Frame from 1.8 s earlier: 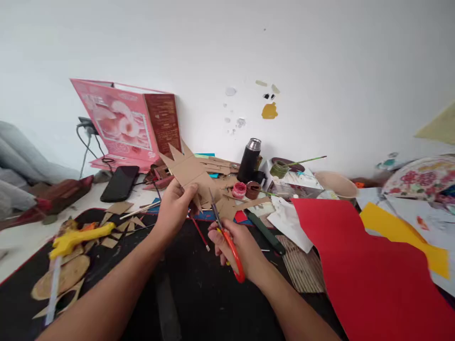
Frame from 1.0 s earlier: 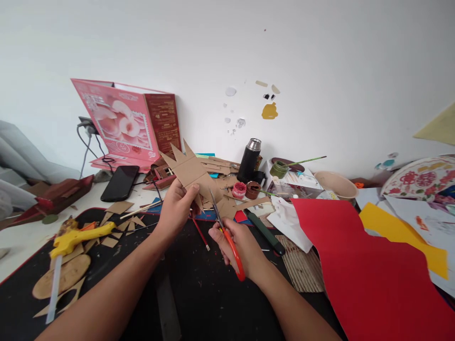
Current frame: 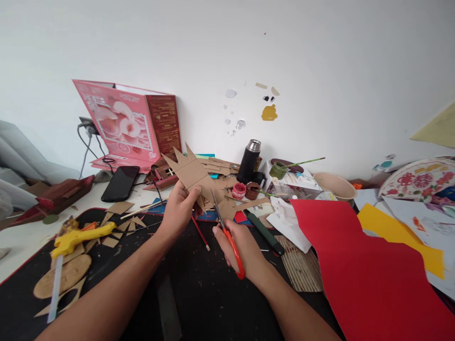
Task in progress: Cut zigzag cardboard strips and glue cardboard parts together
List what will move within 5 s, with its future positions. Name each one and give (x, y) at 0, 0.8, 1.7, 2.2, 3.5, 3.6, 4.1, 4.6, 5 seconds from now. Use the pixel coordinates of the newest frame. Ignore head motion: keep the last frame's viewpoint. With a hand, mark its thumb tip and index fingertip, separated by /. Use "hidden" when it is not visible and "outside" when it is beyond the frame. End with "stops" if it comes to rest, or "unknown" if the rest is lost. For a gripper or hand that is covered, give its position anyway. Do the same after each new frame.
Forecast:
right hand: (209, 228)/(217, 238) (214, 229)/(219, 238) (198, 251)/(211, 234) (208, 229)/(217, 240) (196, 257)/(208, 236) (198, 248)/(210, 237) (208, 230)/(214, 238) (211, 228)/(218, 239) (212, 230)/(219, 240)

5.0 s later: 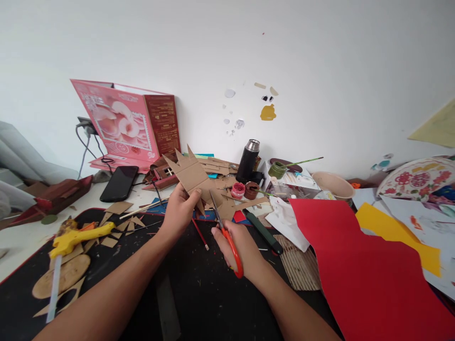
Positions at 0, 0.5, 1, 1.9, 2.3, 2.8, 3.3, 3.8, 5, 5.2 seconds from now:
right hand: (211, 229)/(218, 239) (209, 229)/(215, 238) (198, 245)/(211, 237) (208, 228)/(215, 239) (210, 229)/(215, 239) (211, 229)/(215, 239) (199, 240)/(210, 236) (204, 229)/(212, 233) (214, 227)/(218, 237) (214, 228)/(217, 236)

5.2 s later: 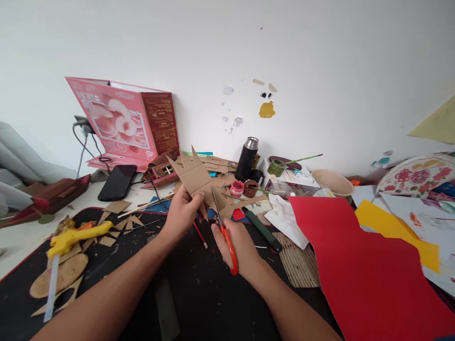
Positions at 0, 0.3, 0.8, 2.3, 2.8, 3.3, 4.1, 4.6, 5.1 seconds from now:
zigzag-cut cardboard piece: (196, 177) (195, 177) (196, 178) (189, 175) (163, 167) (214, 191) (247, 180) stops
scissors with red and yellow handles: (224, 231) (224, 230) (223, 231) (221, 231) (227, 226) (241, 215) (259, 209) (264, 209) (263, 209)
left hand: (208, 190)/(199, 192) (207, 190)/(199, 191) (205, 189)/(198, 191) (201, 186)/(193, 187) (173, 174)/(167, 175) (220, 199)/(217, 200) (173, 168)/(174, 181) (220, 204)/(213, 215) (228, 220)/(223, 228)
right hand: (212, 226)/(216, 235) (207, 228)/(213, 233) (201, 232)/(210, 233) (200, 242)/(207, 231) (209, 221)/(215, 223) (231, 201)/(233, 211) (250, 195)/(252, 204) (256, 192)/(256, 203) (254, 192)/(255, 205)

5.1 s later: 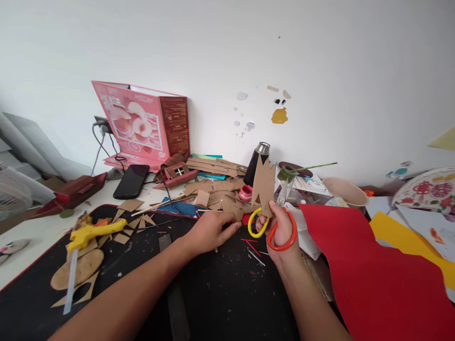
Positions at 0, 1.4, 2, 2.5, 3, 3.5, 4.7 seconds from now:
zigzag-cut cardboard piece: (264, 186) (240, 196) (242, 195) (239, 195) (234, 196) (218, 211) (228, 201)
scissors with red and yellow handles: (276, 216) (257, 221) (259, 221) (257, 221) (253, 223) (251, 225) (248, 227)
left hand: (238, 225)/(233, 232) (200, 175)/(197, 174) (174, 172)/(165, 167) (176, 183)/(176, 179) (178, 187)/(181, 185) (184, 189)/(181, 188) (228, 198)/(226, 206)
right hand: (268, 198)/(267, 211) (248, 206)/(246, 214) (251, 205)/(248, 212) (244, 208)/(244, 213) (239, 211)/(241, 216) (234, 215)/(238, 218) (232, 216)/(236, 220)

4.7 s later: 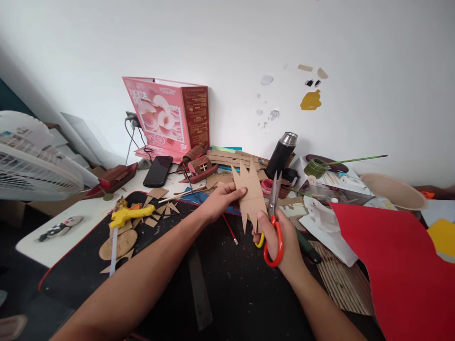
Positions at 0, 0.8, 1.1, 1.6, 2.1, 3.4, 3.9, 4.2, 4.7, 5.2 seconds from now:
zigzag-cut cardboard piece: (250, 194) (239, 181) (239, 182) (224, 169) (216, 163) (219, 163) stops
scissors with red and yellow handles: (272, 223) (270, 221) (268, 221) (262, 226) (253, 232) (249, 237) stops
left hand: (250, 191)/(247, 199) (243, 181)/(241, 185) (244, 181)/(241, 185) (225, 169)/(221, 177) (216, 164)/(212, 167) (217, 166)/(216, 165) (220, 167)/(218, 166) (221, 167)/(219, 167) stops
right hand: (255, 210)/(258, 215) (258, 205)/(258, 212) (255, 207)/(255, 213) (249, 212)/(247, 219) (241, 224)/(235, 227) (234, 232)/(230, 231) (234, 232)/(230, 232) (232, 231)/(231, 232) (232, 230)/(238, 239) (233, 230)/(237, 238)

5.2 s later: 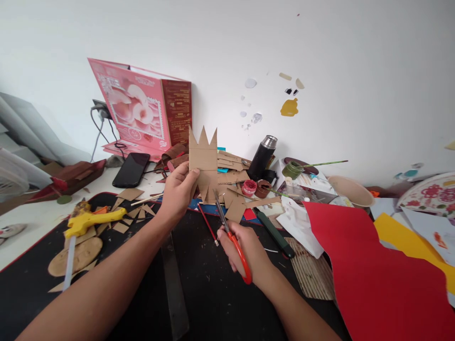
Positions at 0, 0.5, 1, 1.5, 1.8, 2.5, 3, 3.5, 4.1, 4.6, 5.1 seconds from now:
right hand: (213, 232)/(218, 240) (211, 234)/(217, 240) (206, 247)/(214, 236) (203, 261)/(212, 230) (204, 260)/(210, 228) (203, 258)/(211, 229) (203, 256)/(212, 228) (201, 257)/(211, 229) (202, 261)/(209, 227) (205, 259)/(209, 227) (205, 260)/(210, 222)

